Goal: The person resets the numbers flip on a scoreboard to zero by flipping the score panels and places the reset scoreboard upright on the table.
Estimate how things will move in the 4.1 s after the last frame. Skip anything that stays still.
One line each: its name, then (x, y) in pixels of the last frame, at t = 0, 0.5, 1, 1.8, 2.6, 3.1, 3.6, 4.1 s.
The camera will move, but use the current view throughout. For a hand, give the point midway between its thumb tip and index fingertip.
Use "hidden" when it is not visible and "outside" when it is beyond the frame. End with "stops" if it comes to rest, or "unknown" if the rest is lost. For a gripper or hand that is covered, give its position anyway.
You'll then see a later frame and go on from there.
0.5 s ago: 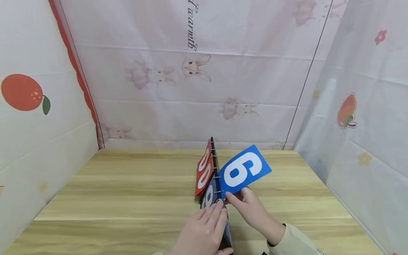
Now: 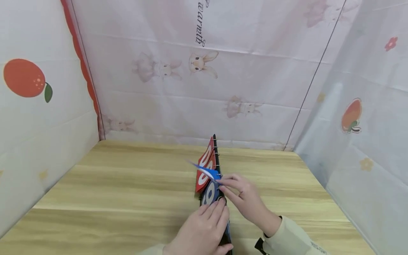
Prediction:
blue score card 9/8: (205, 172) (207, 194) (211, 194) stops
blue score card 8/7: hidden hidden hidden hidden (233, 192) (240, 194) (251, 177) (251, 173)
right hand: (216, 185) (211, 184) (224, 182) (223, 190) (229, 189) (237, 186) (263, 167) (229, 179)

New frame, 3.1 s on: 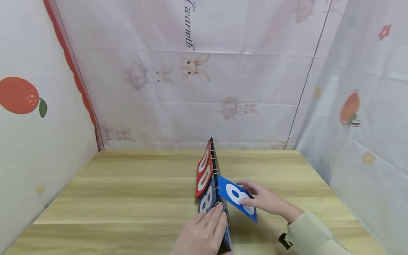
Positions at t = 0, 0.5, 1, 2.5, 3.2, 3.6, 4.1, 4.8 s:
blue score card 8/7: (237, 198) (246, 180) (246, 176) (238, 164) (218, 162) (193, 171) (186, 181) (207, 199)
right hand: (235, 189) (258, 169) (224, 183) (220, 179) (210, 181) (204, 188) (204, 188) (206, 183)

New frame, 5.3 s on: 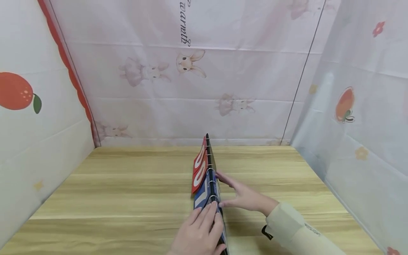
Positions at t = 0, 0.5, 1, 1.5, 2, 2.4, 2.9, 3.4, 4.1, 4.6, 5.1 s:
blue score card 7/6: hidden (221, 190) (231, 191) (238, 174) (234, 164) (232, 160) (224, 155) (183, 172) (185, 189) (193, 199) (195, 199)
right hand: (215, 186) (219, 185) (233, 184) (254, 158) (244, 163) (216, 175) (213, 177) (203, 184) (201, 185) stops

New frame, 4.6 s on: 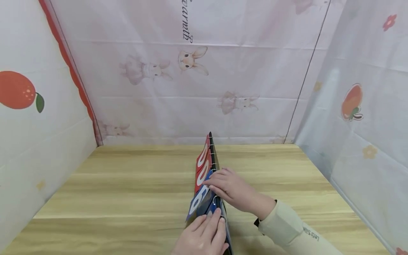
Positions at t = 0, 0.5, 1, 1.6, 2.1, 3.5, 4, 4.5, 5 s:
blue score card 6/5: hidden hidden hidden hidden (226, 189) (201, 158) (195, 193) (202, 198) (203, 195)
right hand: (204, 185) (204, 184) (218, 176) (219, 185) (226, 193) (209, 177) (208, 189) (207, 189) (216, 178)

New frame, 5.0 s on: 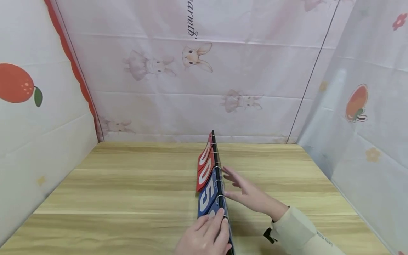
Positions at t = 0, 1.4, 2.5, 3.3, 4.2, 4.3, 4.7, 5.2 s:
blue score card 5/4: hidden (236, 191) (248, 175) (247, 163) (189, 182) (189, 184) (193, 188) (209, 196)
right hand: (220, 178) (234, 182) (257, 158) (228, 174) (210, 184) stops

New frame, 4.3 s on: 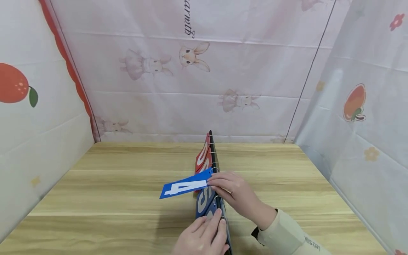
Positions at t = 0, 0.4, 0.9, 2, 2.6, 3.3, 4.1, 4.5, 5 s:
blue score card 5/4: (186, 186) (190, 190) (206, 197) stops
blue score card 4/3: hidden hidden hidden hidden (228, 190) (234, 190) (244, 177) (246, 167) (224, 152)
right hand: (207, 185) (207, 186) (208, 187) (218, 183) (220, 182) (234, 186) (257, 164) (269, 162) (216, 180)

